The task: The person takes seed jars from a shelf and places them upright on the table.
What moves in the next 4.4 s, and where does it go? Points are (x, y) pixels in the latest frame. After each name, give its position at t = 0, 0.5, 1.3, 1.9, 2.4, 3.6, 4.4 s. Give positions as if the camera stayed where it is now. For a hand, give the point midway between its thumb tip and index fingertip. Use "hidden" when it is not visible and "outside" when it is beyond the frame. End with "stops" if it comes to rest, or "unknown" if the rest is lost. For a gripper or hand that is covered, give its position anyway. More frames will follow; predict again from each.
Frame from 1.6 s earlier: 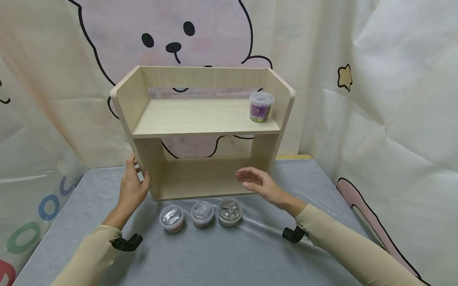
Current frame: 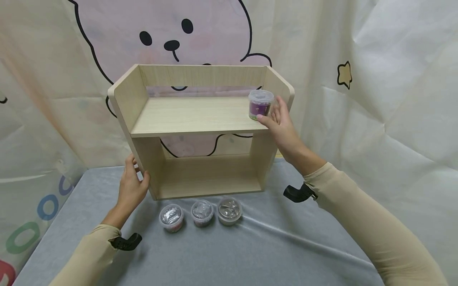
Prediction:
purple-labeled plastic seed jar: (260, 105) (255, 105) (252, 105) (253, 108) (256, 124) (262, 171) (261, 199)
right hand: (273, 103) (269, 96) (257, 97) (258, 100) (263, 117) (267, 169) (265, 199)

